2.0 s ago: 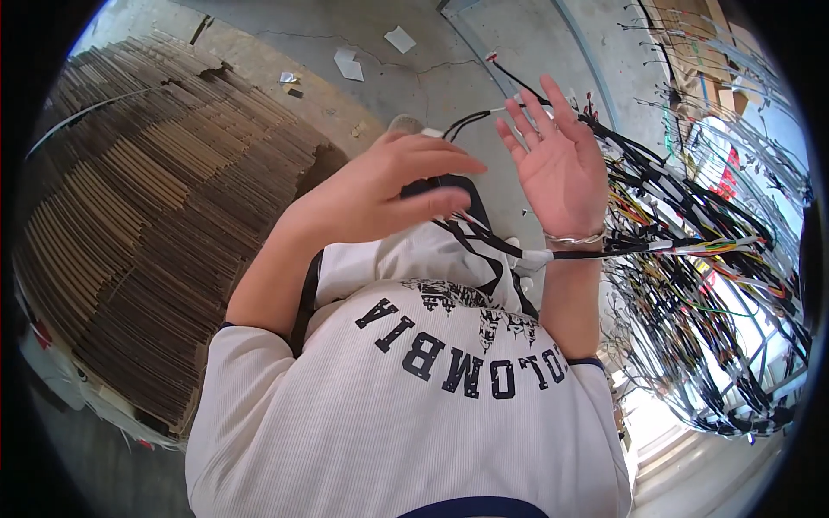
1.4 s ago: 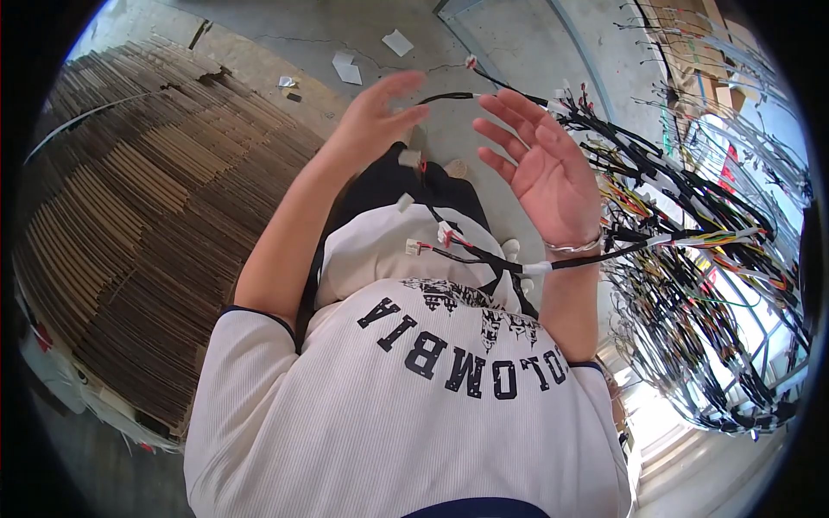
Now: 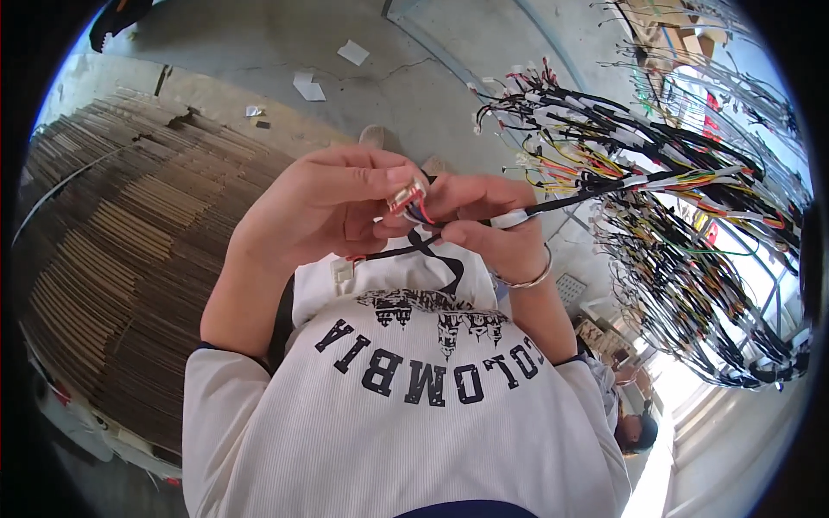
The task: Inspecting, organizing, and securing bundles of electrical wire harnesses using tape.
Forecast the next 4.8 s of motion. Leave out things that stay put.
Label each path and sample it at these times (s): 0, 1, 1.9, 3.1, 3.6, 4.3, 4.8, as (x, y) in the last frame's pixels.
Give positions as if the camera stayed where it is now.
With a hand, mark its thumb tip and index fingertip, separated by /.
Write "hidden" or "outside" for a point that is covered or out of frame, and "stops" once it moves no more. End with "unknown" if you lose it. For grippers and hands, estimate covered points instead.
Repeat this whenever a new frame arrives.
black wire harness bundle with colored leads: (661, 166) (642, 160) (622, 156) (740, 192) (716, 117) (783, 173) (736, 169)
left hand: (405, 163)/(414, 197) (407, 156)/(426, 204) (317, 153)/(344, 226) (335, 115)/(349, 146) (559, 84)/(545, 86) (740, 204)/(777, 154) (723, 184)/(749, 146)
right hand: (440, 233)/(430, 207) (453, 243)/(451, 226) (485, 210)/(459, 186) (428, 167)/(420, 173) (422, 167)/(450, 129) (525, 211)/(528, 186) (648, 210)/(678, 197)

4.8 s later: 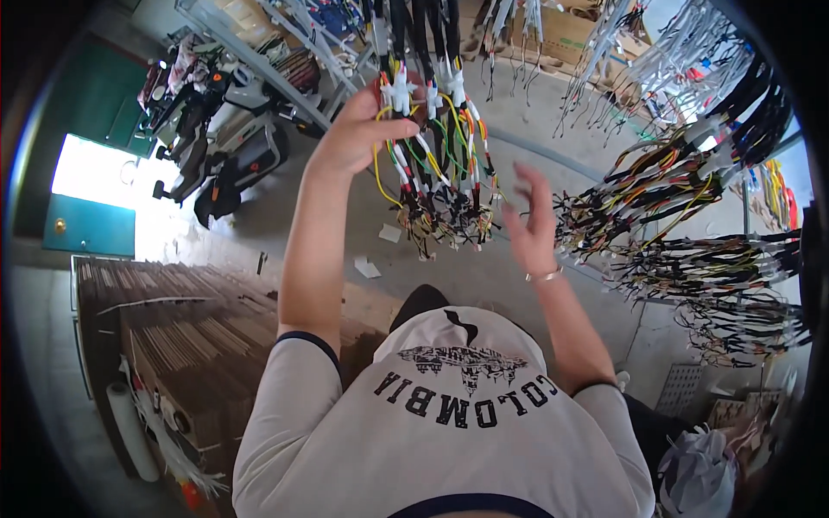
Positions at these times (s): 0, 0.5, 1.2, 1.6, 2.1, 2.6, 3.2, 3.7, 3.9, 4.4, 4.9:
black wire harness bundle with colored leads: (427, 104) (428, 112) (446, 85) (440, 98) (413, 103) (433, 75) (444, 72) (451, 69) (448, 77) (434, 88) (428, 96)
left hand: (414, 129)/(418, 81) (388, 149)/(413, 85) (421, 148)/(413, 137) (406, 169)/(417, 157) (376, 161)/(395, 156) (393, 169)/(401, 153) (434, 159)/(430, 134) (425, 138)/(420, 119) (403, 141)/(413, 106) (379, 172)/(403, 137) (374, 145)/(411, 131)
right hand: (510, 209)/(519, 171) (484, 118)/(459, 92) (492, 112)/(491, 95) (423, 163)/(424, 162) (403, 140)/(405, 140) (422, 152)/(422, 150) (422, 238)/(393, 255) (436, 204)/(415, 235) (441, 198)/(421, 215) (430, 204)/(408, 216) (442, 196)/(418, 203)

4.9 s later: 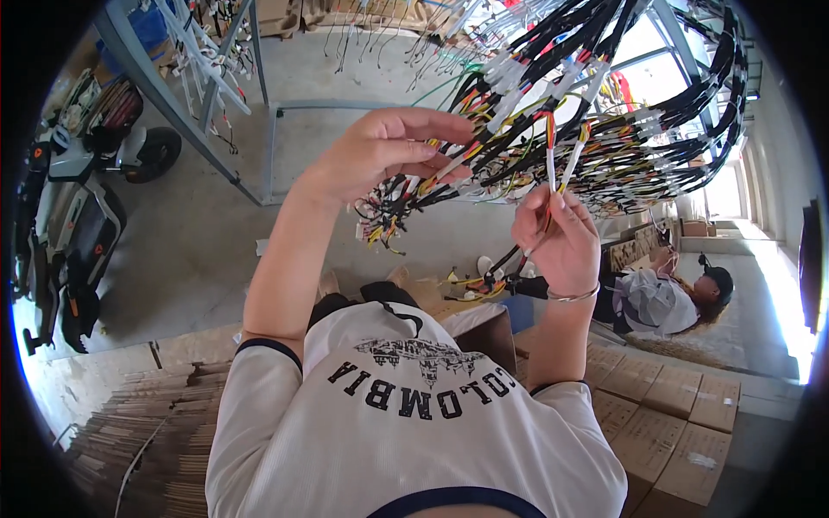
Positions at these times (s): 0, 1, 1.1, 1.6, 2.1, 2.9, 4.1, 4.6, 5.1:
black wire harness bundle with colored leads: (525, 104) (511, 101) (516, 98) (508, 105) (498, 108) (510, 118) (544, 112) (556, 102) (557, 93)
left hand: (439, 149)/(465, 129) (447, 160)/(440, 139) (449, 160)/(444, 136) (448, 173)/(453, 166) (414, 175)/(444, 175) (491, 300)/(472, 212) (514, 69)/(529, 68) (496, 80)/(520, 71) (487, 87)/(513, 52)
right hand: (564, 194)/(535, 203) (509, 200)/(488, 198) (514, 199)/(488, 192) (522, 208)/(493, 169) (523, 213)/(485, 187) (487, 223)/(486, 201) (525, 231)/(532, 236) (514, 228)/(523, 238) (512, 218)/(523, 229)

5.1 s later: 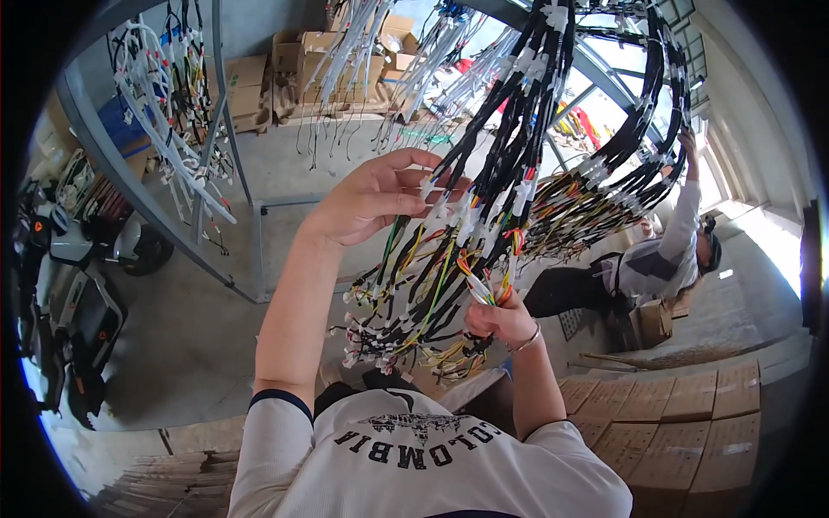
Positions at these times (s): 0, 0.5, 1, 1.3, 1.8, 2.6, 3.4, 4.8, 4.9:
black wire harness bundle with colored leads: (479, 207) (494, 150) (453, 97) (436, 177) stops
black wire harness bundle with colored leads: (589, 171) (589, 171) (589, 171) (589, 171) (589, 171) (554, 205) (566, 217) (547, 219) (545, 218)
left hand: (424, 208)/(445, 163) (490, 211)/(456, 136) (457, 162)/(439, 128) (425, 206)/(380, 183) (524, 207)/(529, 191) (516, 224)/(522, 202) (507, 243)/(504, 239) (469, 291)/(464, 259) (466, 287)/(460, 261)
right hand: (474, 308)/(486, 316) (388, 310)/(401, 305) (373, 296)/(384, 261) (460, 306)/(458, 293) (550, 258)/(551, 257) (546, 216)/(554, 198) (554, 259)/(541, 262) (524, 246)/(511, 225) (519, 243)/(509, 231)

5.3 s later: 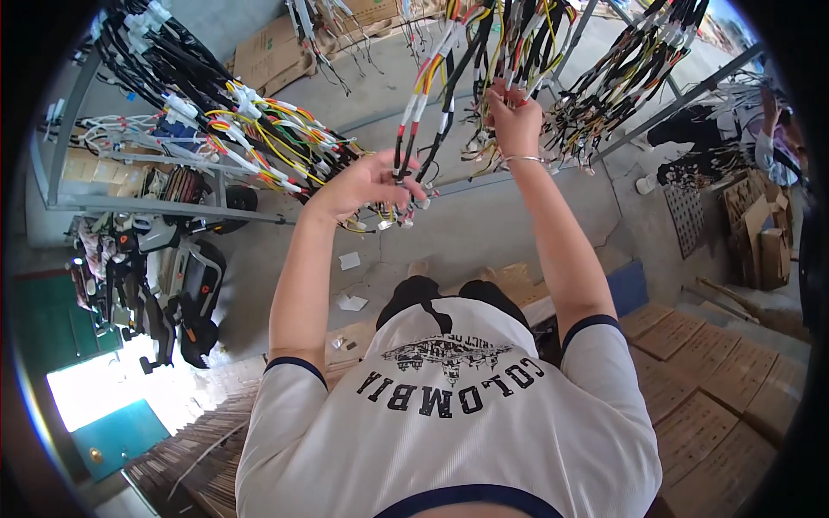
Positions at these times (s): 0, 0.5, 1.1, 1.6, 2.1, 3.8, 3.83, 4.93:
black wire harness bundle with colored leads: (492, 52) (500, 42) (423, 154) (458, 239) (457, 221) (425, 251) (423, 251) (476, 46)
left hand: (409, 196)/(418, 173) (404, 216)/(408, 221) (409, 241)/(433, 248) (447, 265)/(474, 251) (458, 254)/(484, 247) (436, 288)/(476, 249) (434, 290)/(476, 250) (173, 200)/(139, 206)
right hand: (489, 92)/(491, 89) (504, 76)/(518, 84) (527, 206)/(496, 195) (535, 211)/(509, 206) (516, 221)/(494, 206) (550, 237)/(500, 187) (550, 238)/(499, 187) (492, 179)/(492, 171)

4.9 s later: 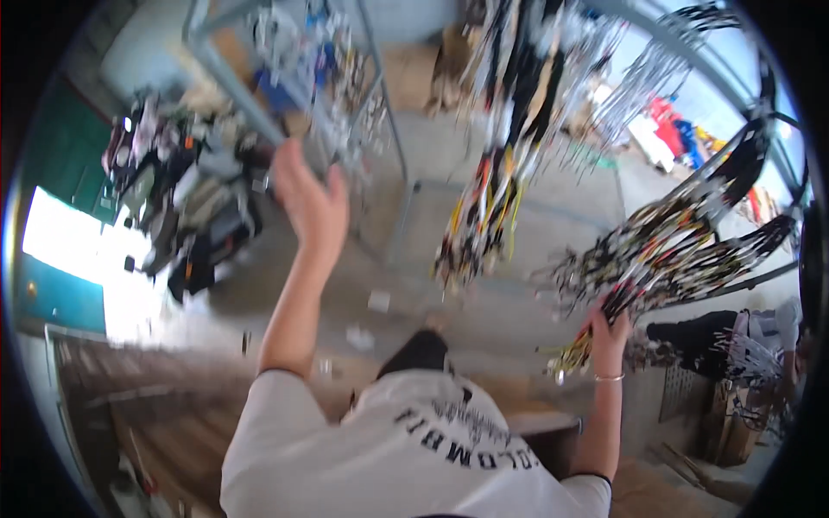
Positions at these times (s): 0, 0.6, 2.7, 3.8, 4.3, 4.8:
black wire harness bundle with colored leads: (661, 227) (664, 240) (647, 254) (627, 266) (593, 277) (572, 277)
left hand: (344, 163)/(306, 138) outside unknown
right hand: (596, 308)/(598, 302) (593, 273)/(599, 270) (584, 304)/(586, 293) (561, 324)/(565, 319) (537, 331)/(525, 319) (536, 319)/(554, 283)

